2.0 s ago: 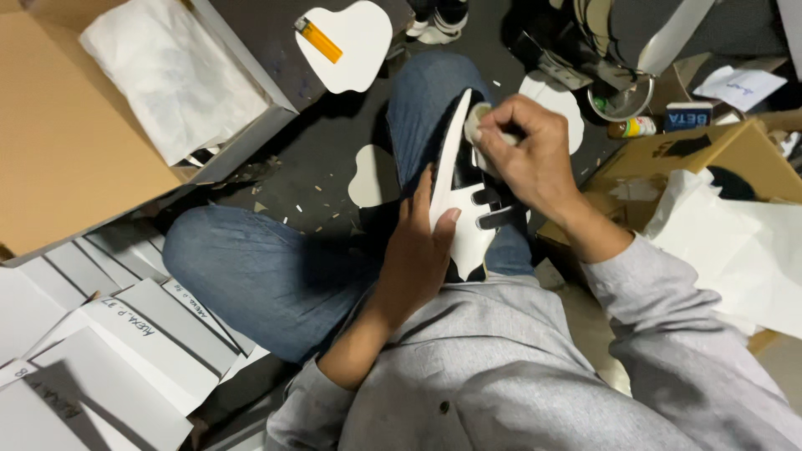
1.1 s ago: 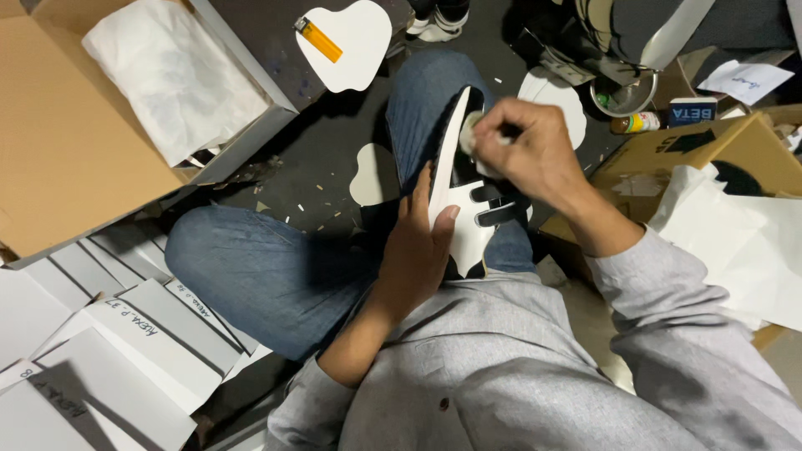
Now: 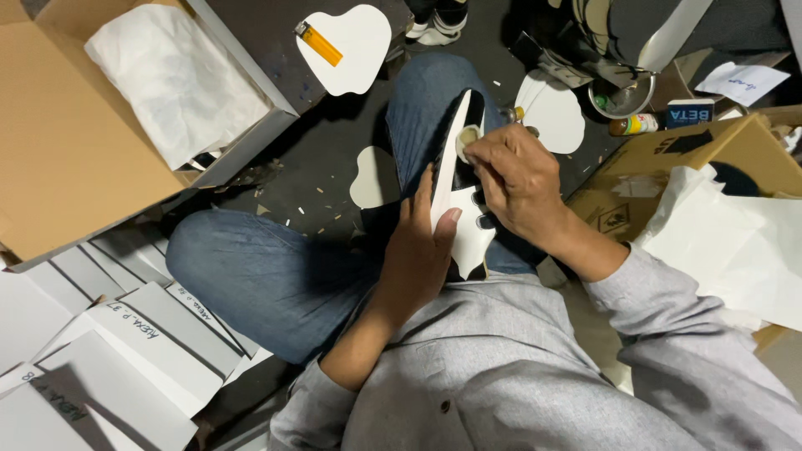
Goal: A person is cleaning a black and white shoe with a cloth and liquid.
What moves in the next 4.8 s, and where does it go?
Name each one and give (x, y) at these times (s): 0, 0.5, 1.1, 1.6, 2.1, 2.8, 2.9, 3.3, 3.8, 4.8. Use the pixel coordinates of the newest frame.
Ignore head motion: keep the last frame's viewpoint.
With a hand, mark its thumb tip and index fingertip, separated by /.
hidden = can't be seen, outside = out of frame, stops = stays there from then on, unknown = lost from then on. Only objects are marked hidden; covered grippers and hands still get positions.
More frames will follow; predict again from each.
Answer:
small beige cloth: (467, 142) (460, 153) (462, 143) (562, 111) (485, 195) (484, 191) (486, 187) (455, 175) (451, 169) (444, 176)
left hand: (455, 212)/(431, 171) (452, 210)/(428, 168) (443, 203)/(428, 166) (448, 218)/(411, 178) (463, 208)/(420, 149) (462, 194)/(429, 170) (461, 195)/(430, 172) (465, 207)/(432, 175) stops
right hand: (475, 157)/(463, 157) (468, 169)/(459, 168) (477, 159)/(467, 161) (580, 87)/(580, 78) (481, 170)/(483, 157) (484, 163)/(481, 152) (491, 162)/(488, 150) (454, 189)/(450, 185) (452, 180)/(452, 180) (450, 187)/(453, 191)

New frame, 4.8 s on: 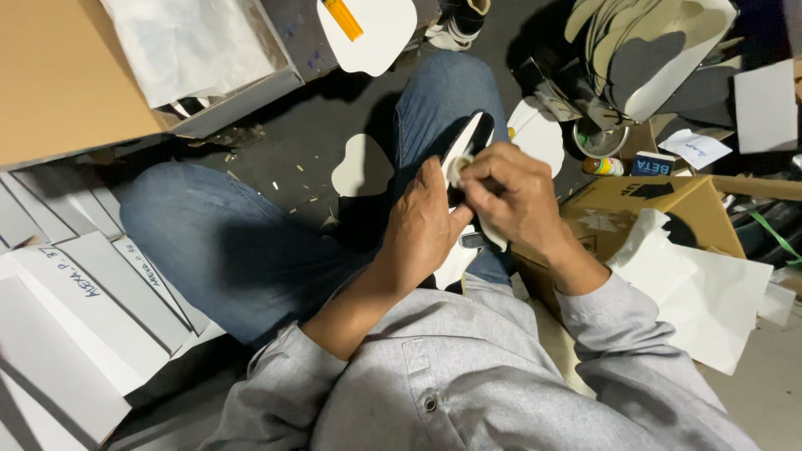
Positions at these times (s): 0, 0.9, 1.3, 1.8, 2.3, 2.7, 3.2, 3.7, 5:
black and white strap shoe: (456, 197) (456, 192) (464, 188) (444, 176) (410, 142) (423, 152) (426, 160) (436, 159) (444, 155)
small beige cloth: (460, 172) (463, 169) (494, 153) (501, 145) (503, 161) (482, 249) (486, 228) (490, 229) (498, 221)
left hand: (469, 213)/(438, 173) (469, 213)/(441, 169) (477, 212)/(440, 170) (433, 200)/(415, 163) (415, 208)/(387, 204) (426, 167)/(411, 186) (446, 179)/(422, 196) (458, 178)/(434, 199) (463, 176)/(440, 195)
right hand: (463, 184)/(465, 188) (465, 185)/(466, 191) (492, 145)/(494, 146) (506, 129)/(512, 132) (517, 128)/(524, 131) (486, 211)/(490, 212) (478, 201)/(485, 198) (485, 218)/(490, 215) (489, 205)/(485, 206)

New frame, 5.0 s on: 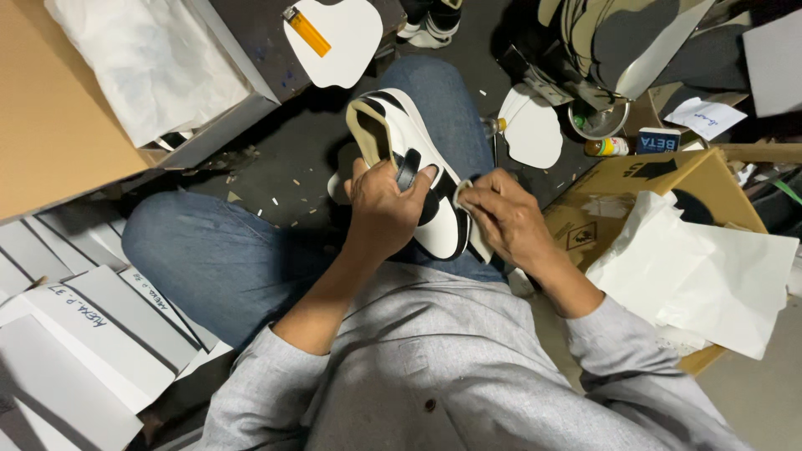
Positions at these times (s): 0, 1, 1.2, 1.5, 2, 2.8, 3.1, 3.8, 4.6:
small beige cloth: (472, 223) (474, 228) (477, 222) (482, 228) (468, 214) (469, 228) (470, 230) (523, 153) (492, 132)
left hand: (432, 181)/(412, 202) (436, 181)/(414, 202) (438, 183)/(417, 202) (437, 184)/(415, 203) (433, 183)/(411, 203) (432, 181)/(412, 202) (433, 182)/(412, 201) (425, 179)/(401, 216) (420, 161)/(404, 180)
right hand: (462, 208)/(458, 209) (462, 206)/(457, 207) (462, 196)/(456, 196) (464, 204)/(458, 203) (463, 195)/(455, 188) (476, 224)/(459, 222) (471, 220)/(460, 219) (543, 137)/(538, 134) (488, 119)/(496, 132)

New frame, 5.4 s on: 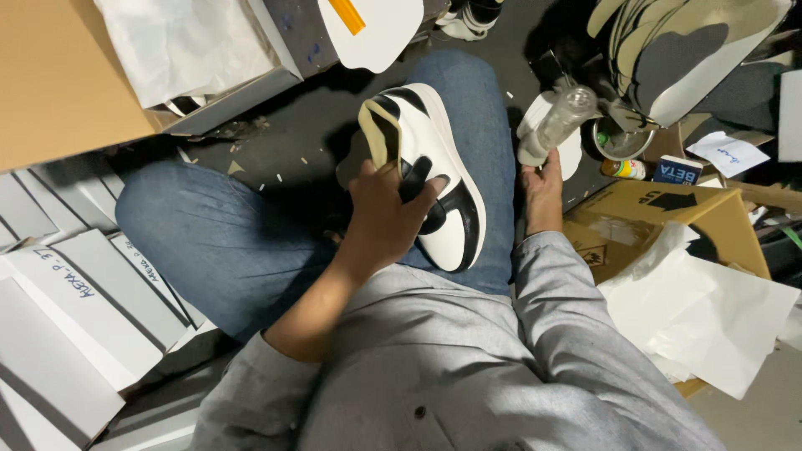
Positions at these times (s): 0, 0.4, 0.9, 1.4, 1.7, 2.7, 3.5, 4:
small beige cloth: (531, 150) (522, 158) (527, 158) (487, 216) (489, 221) (479, 219) (479, 220) (455, 210)
clear bottle with yellow top: (561, 118) (517, 138) (519, 164) stops
left hand: (449, 190)/(417, 209) (447, 197)/(412, 209) (454, 194)/(421, 209) (461, 194)/(434, 208) (460, 196)/(435, 209) (462, 194)/(433, 208) (459, 183)/(435, 209) (456, 188)/(425, 211)
right hand: (554, 134)/(547, 140) (540, 153)/(536, 171) (535, 175)/(530, 175) (488, 238)/(483, 226) (489, 245)/(485, 235) (484, 231)/(476, 227) (481, 223)/(475, 223) (460, 213)/(453, 211)

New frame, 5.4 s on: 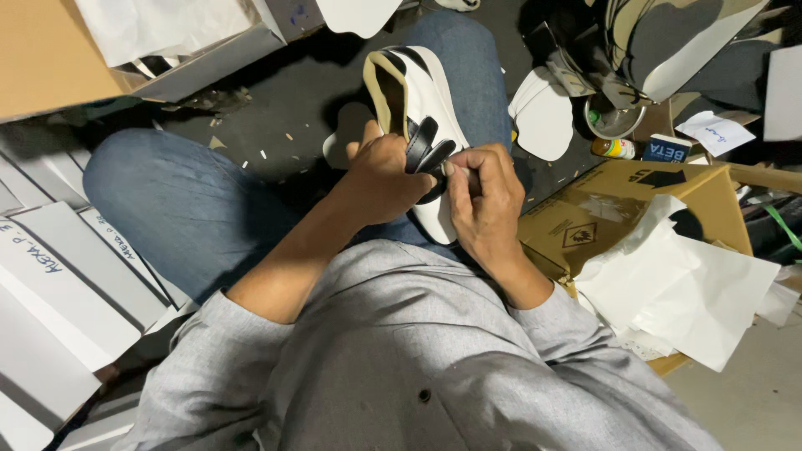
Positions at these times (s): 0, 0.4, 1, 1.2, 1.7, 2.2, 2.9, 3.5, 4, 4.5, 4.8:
small beige cloth: (449, 167) (448, 163) (455, 180) (448, 171) (468, 164) (470, 175) (489, 181) (490, 189) (485, 192) (488, 191) (480, 147)
right hand: (454, 169)/(455, 173) (449, 163)/(452, 169) (458, 184)/(459, 190) (450, 173)/(452, 178) (462, 161)/(466, 167) (461, 171)/(461, 176) (474, 177)/(480, 178) (475, 185)/(480, 184) (472, 197)/(478, 190) (473, 191)/(481, 185) (474, 146)/(478, 144)

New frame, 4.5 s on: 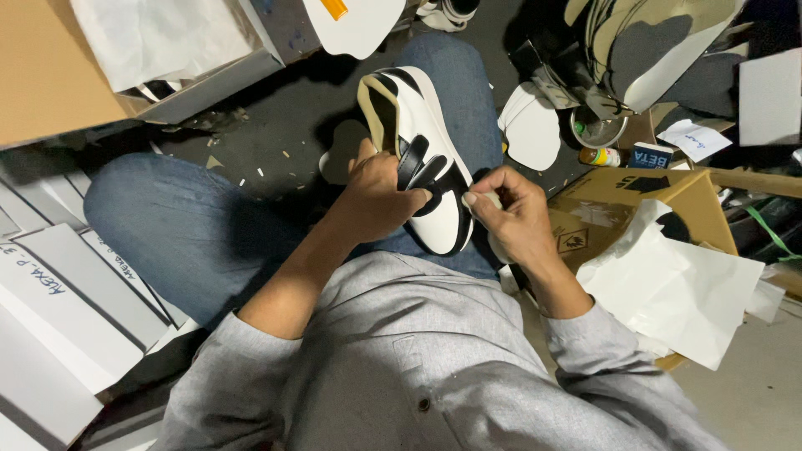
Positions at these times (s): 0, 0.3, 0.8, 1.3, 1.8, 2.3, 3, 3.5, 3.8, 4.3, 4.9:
small beige cloth: (482, 202) (473, 160) (468, 183) (470, 204) (469, 202) (473, 183) (478, 186) (480, 200) (474, 176) (478, 199) (481, 206)
right hand: (468, 202)/(475, 196) (468, 159)/(471, 157) (470, 201)/(462, 191) (478, 218)/(466, 214) (477, 212)/(467, 207) (477, 207)/(465, 199) (477, 220)/(467, 203) (487, 244)/(472, 223) (479, 207)/(462, 189) (484, 227)/(465, 213) (468, 192)/(472, 178)

